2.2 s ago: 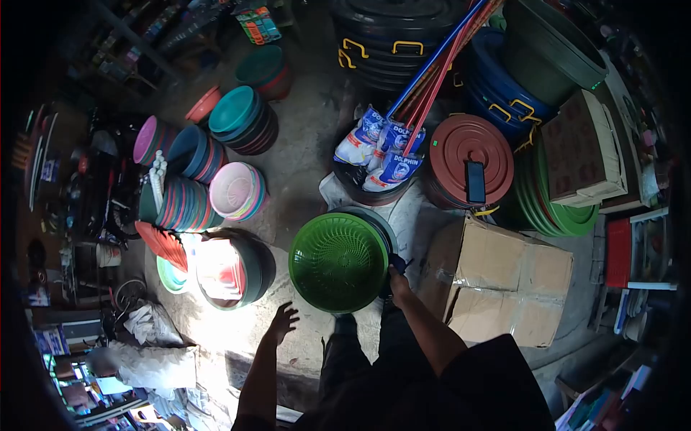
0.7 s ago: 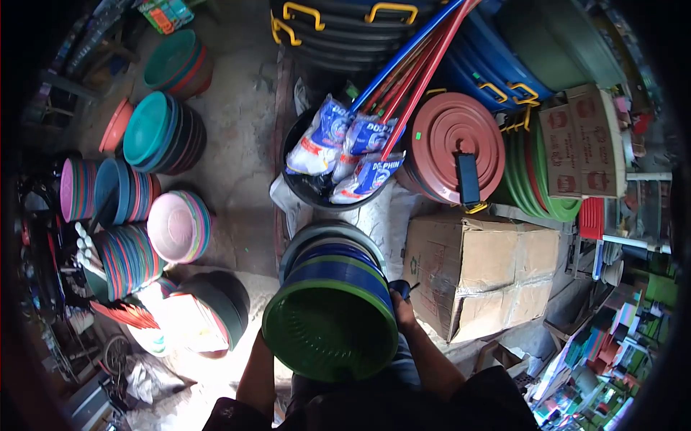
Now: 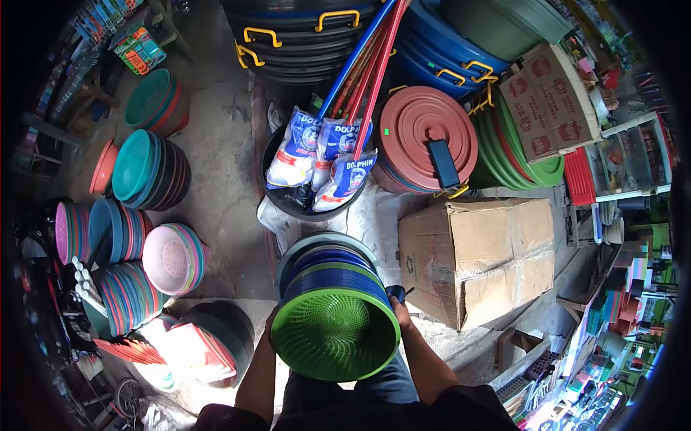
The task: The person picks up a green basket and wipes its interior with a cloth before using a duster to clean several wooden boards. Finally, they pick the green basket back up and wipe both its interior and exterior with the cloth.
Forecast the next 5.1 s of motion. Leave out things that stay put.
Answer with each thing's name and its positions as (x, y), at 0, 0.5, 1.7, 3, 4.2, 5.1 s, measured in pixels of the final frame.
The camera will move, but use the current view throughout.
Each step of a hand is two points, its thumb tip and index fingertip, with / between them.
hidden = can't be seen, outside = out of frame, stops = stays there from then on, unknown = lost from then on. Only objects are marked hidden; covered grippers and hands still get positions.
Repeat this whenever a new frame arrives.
stack of round baskets with green top: (336, 329) (338, 325) (422, 408) (546, 384) (589, 322) (593, 329)
blue cloth: (396, 294) (393, 286) (458, 420) (531, 415) (577, 353) hidden
left hand: (280, 303)/(295, 303) (282, 303)/(295, 304) (485, 353)/(486, 367) (582, 348)/(576, 355) (611, 296)/(607, 300) (609, 318)/(606, 321)
right hand: (389, 294)/(383, 299) (387, 287)/(379, 293) (450, 407)/(440, 400) (529, 405)/(528, 399) (573, 346)/(573, 342) (580, 351)/(581, 348)

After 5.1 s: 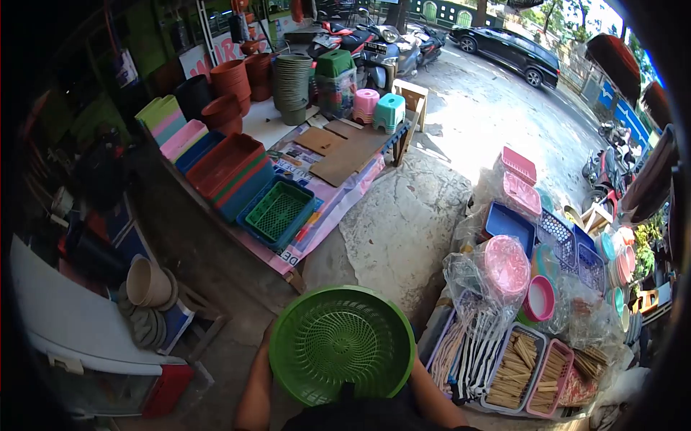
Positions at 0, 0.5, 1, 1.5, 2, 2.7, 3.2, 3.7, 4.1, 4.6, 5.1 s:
stack of round baskets with green top: (341, 345) (356, 277) (349, 276) (350, 262) stops
blue cloth: hidden hidden (388, 274) (385, 252) (355, 261) stops
left hand: (284, 303)/(296, 304) (318, 251)/(326, 254) (320, 257)/(326, 262) (330, 258)/(323, 260) (330, 264)/(321, 254) (340, 274)/(347, 268) (329, 369)/(342, 371) outside outside unknown
right hand: (396, 336)/(389, 334) (394, 263)/(389, 267) (379, 270)/(374, 273) (378, 252)/(381, 242) (347, 270)/(353, 254) (354, 336)/(351, 348) (249, 401)/(246, 397) outside outside unknown

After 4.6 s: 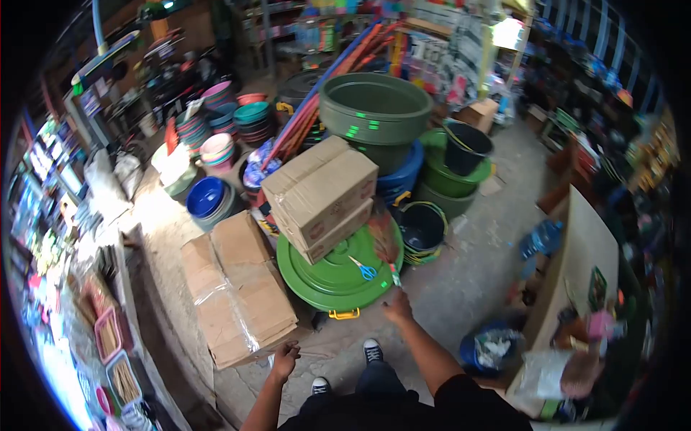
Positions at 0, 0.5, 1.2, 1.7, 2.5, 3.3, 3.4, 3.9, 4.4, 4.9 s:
brown feather duster: (383, 239) (401, 254) outside outside hidden hidden hidden hidden hidden hidden
left hand: (298, 348)/(297, 344) (304, 372)/(302, 370) outside outside unknown
right hand: (385, 303)/(400, 287) (372, 309)/(380, 298) outside outside unknown

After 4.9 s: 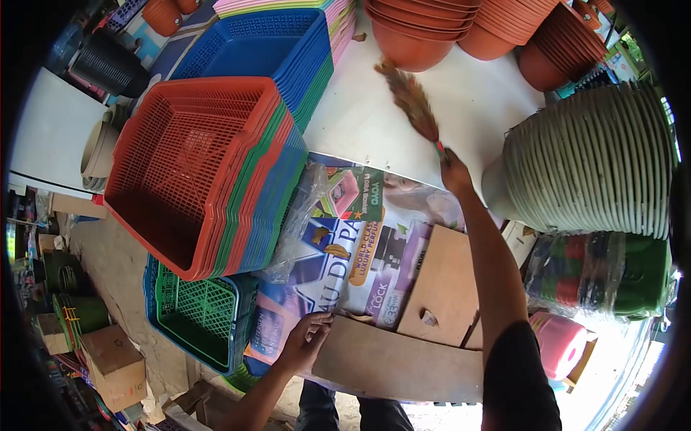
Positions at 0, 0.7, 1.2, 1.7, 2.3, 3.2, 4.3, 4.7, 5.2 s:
brown feather duster: (415, 106) (418, 109) (478, 138) (454, 155) (383, 213) (434, 314) (398, 353) (403, 374) (370, 375)
left hand: (328, 331)/(327, 318) (337, 340)/(337, 327) (349, 328)/(350, 317) (350, 324)/(344, 308) (356, 342)/(347, 319) (307, 381)/(303, 361) (323, 395)/(315, 378) (327, 373)/(314, 356) (324, 382)/(312, 367)
right hand: (442, 158)/(443, 151) (438, 164)/(440, 160) (458, 184)/(463, 178) (435, 222)/(442, 209) (426, 280)/(432, 262) (395, 381)/(409, 375) (397, 416)/(401, 409) outside outside

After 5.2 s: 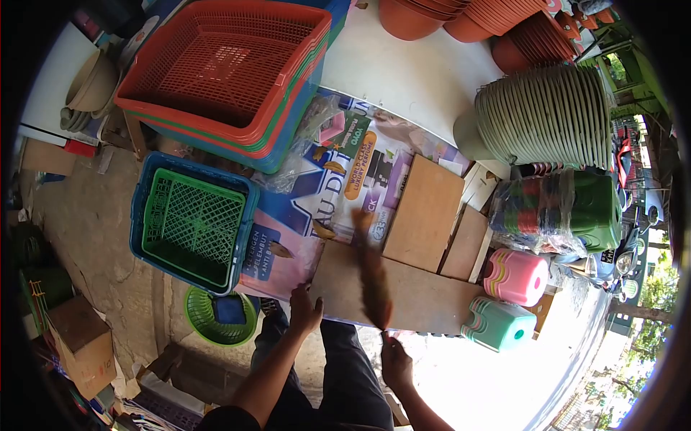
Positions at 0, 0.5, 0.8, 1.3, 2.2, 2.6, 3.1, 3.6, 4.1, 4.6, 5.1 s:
brown feather duster: (373, 278) (384, 247) (389, 213) (367, 213) (343, 187) (361, 202) (329, 233) (330, 222) (325, 323) (335, 352) (328, 342)
left hand: (321, 300)/(309, 284) (312, 298)/(301, 282) (307, 295)/(295, 280) (294, 312)/(282, 295) (261, 324)/(254, 309) (291, 324)/(283, 311) (296, 326)/(286, 313) (296, 338)/(287, 326) (286, 373)/(277, 362) (288, 388)/(281, 377) (294, 375)/(285, 365)
right hand: (386, 346)/(388, 341) (412, 316)/(413, 310) (434, 268)/(430, 248) (406, 279)/(405, 255) (387, 235)/(383, 224) (428, 236)/(422, 228) (399, 268)/(391, 257) (385, 267)/(381, 254) (398, 341)/(387, 334) (399, 369)/(392, 361) (384, 336)/(378, 328)

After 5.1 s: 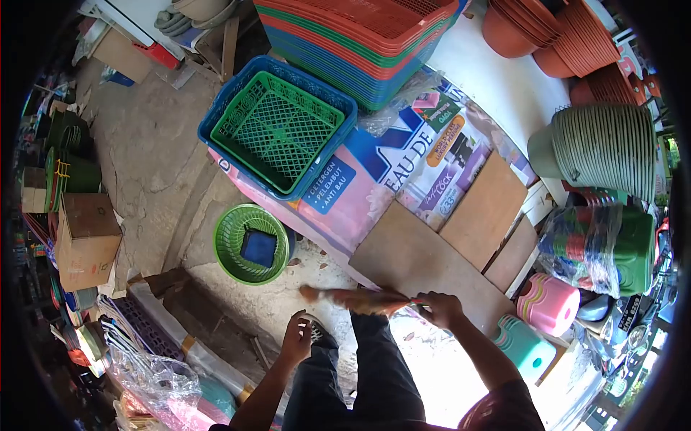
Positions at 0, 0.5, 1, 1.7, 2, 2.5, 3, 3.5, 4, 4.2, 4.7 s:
brown feather duster: (362, 301) (368, 280) (407, 212) (318, 245) (361, 168) (334, 244) (382, 237) (353, 238) (334, 227) (315, 269) (332, 337)
left hand: (310, 325)/(305, 311) (324, 295)/(320, 281) (356, 279)/(353, 266) (354, 295)/(351, 264) (354, 292)/(351, 268) (280, 267)/(284, 257) (284, 268)/(289, 259) (274, 267)/(279, 258) (256, 257)/(262, 248) (246, 264)/(254, 256) (269, 271)/(278, 263)
right hand: (422, 310)/(419, 300) (410, 342)/(412, 334) (414, 304)/(425, 267) (308, 309)/(320, 300) (343, 260)/(369, 222) (271, 313)/(300, 297) (362, 343)/(387, 303) (334, 335)/(360, 294) (271, 259)/(295, 262) (258, 296)/(275, 297) (301, 383)/(305, 385)

